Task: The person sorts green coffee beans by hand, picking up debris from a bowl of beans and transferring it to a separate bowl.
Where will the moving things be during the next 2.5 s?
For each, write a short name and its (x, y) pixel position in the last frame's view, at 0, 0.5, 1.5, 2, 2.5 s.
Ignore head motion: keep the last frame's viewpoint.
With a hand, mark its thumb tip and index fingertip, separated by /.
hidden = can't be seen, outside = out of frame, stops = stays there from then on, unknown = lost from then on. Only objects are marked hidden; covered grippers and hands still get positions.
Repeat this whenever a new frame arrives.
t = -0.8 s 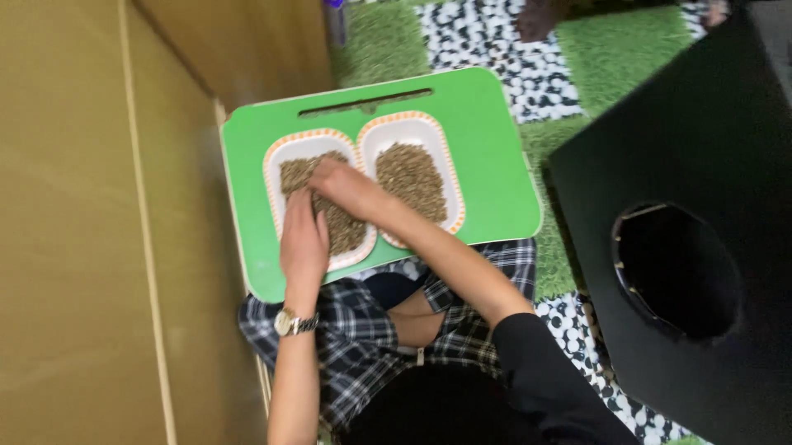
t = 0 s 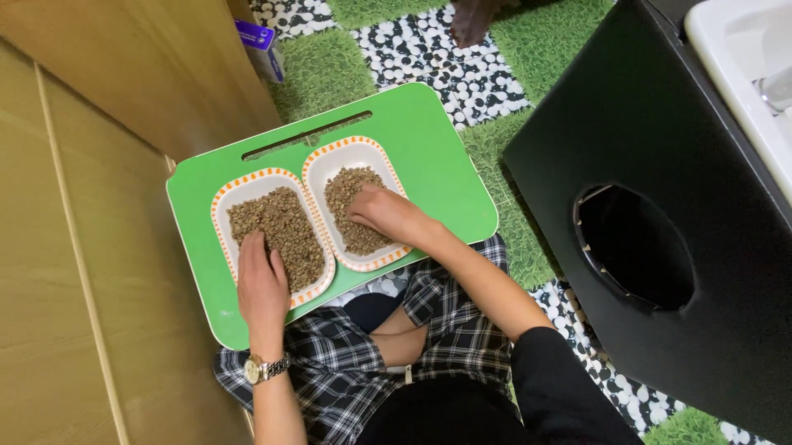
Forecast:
left hand: (275, 254)/(262, 233) (277, 250)/(267, 236) (281, 257)/(273, 256) (266, 263)/(263, 260) (260, 269)/(256, 258)
right hand: (351, 221)/(357, 219) (364, 224)/(367, 225) (371, 234)/(368, 233) (364, 233)/(366, 231) (365, 228)/(365, 225)

